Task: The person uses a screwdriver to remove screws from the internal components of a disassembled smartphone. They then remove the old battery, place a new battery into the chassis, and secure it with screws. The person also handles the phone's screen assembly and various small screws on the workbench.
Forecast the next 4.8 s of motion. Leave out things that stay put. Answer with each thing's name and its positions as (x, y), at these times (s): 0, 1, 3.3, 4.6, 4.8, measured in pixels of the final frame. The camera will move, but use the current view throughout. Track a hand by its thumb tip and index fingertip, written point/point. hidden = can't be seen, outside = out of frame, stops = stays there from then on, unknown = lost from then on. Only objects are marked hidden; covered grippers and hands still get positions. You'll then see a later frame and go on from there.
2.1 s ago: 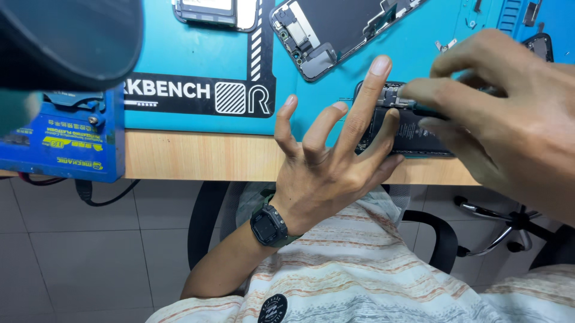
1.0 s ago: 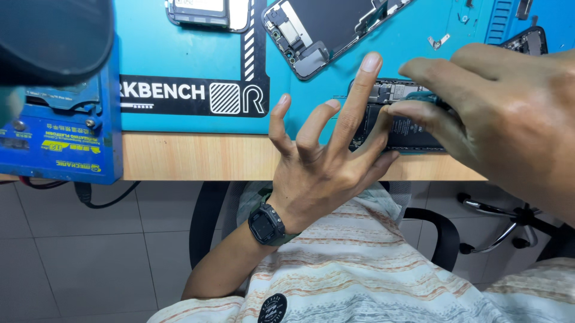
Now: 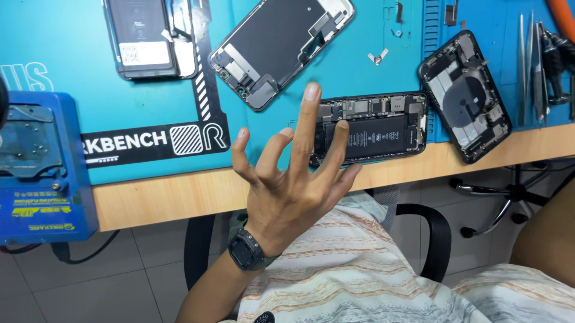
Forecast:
dark-handled precision screwdriver: (390, 121) (445, 121) hidden (364, 117) (364, 116)
left hand: (362, 152)/(341, 134) (378, 166)/(355, 109) (378, 167)/(351, 116) (365, 167)/(331, 155) (360, 162)/(332, 154)

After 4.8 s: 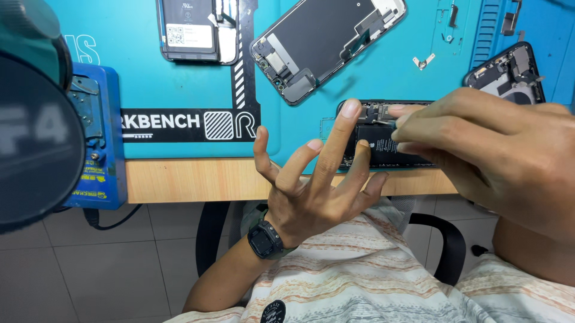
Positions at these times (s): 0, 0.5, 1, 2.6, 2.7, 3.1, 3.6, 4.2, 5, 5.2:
dark-handled precision screwdriver: (400, 126) (404, 126) (421, 131) hidden hidden outside stops
phone screen assembly: (327, 39) (327, 39) (327, 39) (327, 39) (327, 39) (327, 39) (327, 39) (327, 39) (327, 39) (328, 27)
left hand: (388, 171)/(359, 158) (386, 173)/(361, 155) (381, 165)/(365, 153) (399, 186)/(410, 131) (396, 186)/(410, 140) (356, 177)/(325, 179) (375, 180)/(370, 166) (331, 173)/(290, 148) (317, 93)/(305, 1) (314, 85)/(303, 16)
right hand: (406, 143)/(399, 127) (399, 142)/(402, 116) (411, 140)/(423, 114) unknown

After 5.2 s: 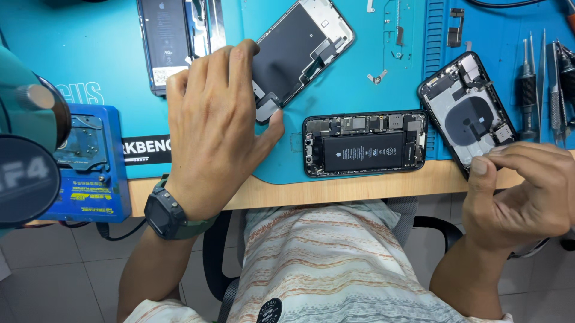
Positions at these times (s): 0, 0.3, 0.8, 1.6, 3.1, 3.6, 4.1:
phone screen assembly: (289, 55) (287, 53) (288, 46) (382, 73) (243, 72) (232, 93) (243, 98)
left hand: (276, 107)/(254, 55) (264, 105)/(247, 43) (251, 102)/(255, 19) (309, 105)/(317, 26) (241, 109)/(200, 61) (222, 127)/(191, 89) (258, 155)/(186, 93)
right hand: (478, 155)/(493, 155) (465, 150)/(478, 147) (408, 164)/(425, 140) (438, 82)/(473, 40) (470, 139)/(487, 141) (379, 125)/(389, 119) (382, 130)/(390, 120)

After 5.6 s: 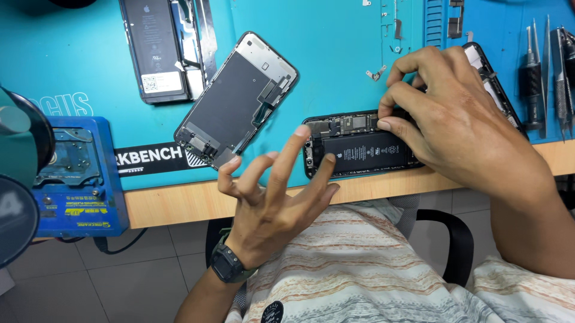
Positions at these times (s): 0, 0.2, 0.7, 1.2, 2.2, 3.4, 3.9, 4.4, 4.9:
black phone battery: (364, 153) (364, 153) (364, 153) (364, 153) (347, 152) (419, 168) (411, 174) (409, 183) (398, 183)
left hand: (340, 175)/(329, 167) (340, 169)/(336, 165) (340, 164)/(332, 163) (340, 165)/(331, 165) (338, 169)/(304, 134) (378, 191)/(344, 135) (374, 188)/(333, 133) (382, 202)/(343, 147) (372, 183)/(332, 151)
right hand: (383, 124)/(390, 112) (383, 122)/(393, 112) (384, 124)/(392, 112) (384, 125)/(393, 114) (360, 178)/(345, 169) (461, 165)/(463, 129) (440, 159)/(463, 140) (458, 146)/(453, 148) (454, 166)/(452, 163)

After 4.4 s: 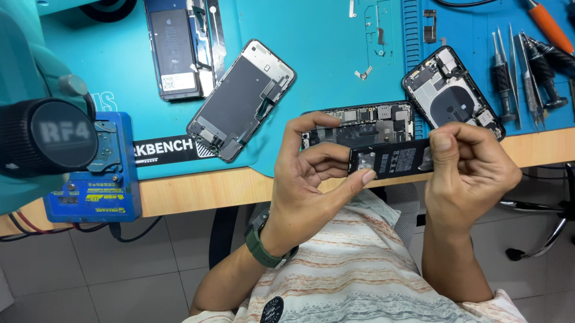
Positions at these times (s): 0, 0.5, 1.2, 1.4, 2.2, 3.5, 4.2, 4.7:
black phone battery: (395, 160) (386, 159) (400, 167) (399, 169) (394, 181) (364, 149) (359, 138) (359, 138)
left hand: (370, 173)/(334, 126) (361, 157)/(325, 130) (368, 176)/(338, 133) (364, 169)/(327, 132) (355, 169)/(331, 149) (341, 167)/(333, 136) (340, 157)/(331, 145) (336, 152)/(332, 145)
right hand: (438, 128)/(436, 132) (435, 144)/(435, 146) (447, 141)/(446, 145) (459, 158)/(437, 151) (429, 217)/(443, 191) (387, 168)/(403, 130) (382, 156)/(391, 137) (382, 157)/(389, 138)

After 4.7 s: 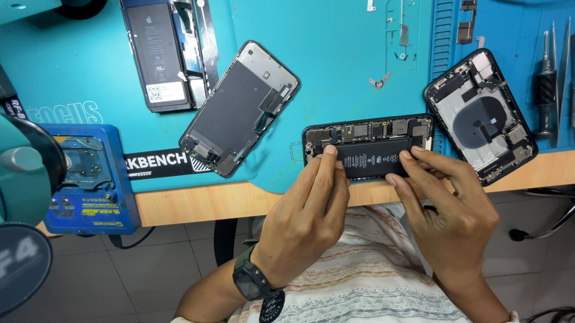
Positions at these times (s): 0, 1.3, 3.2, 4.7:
left hand: (343, 177)/(339, 168) (339, 178)/(346, 158) (393, 194)/(390, 163) (367, 182)/(389, 160)

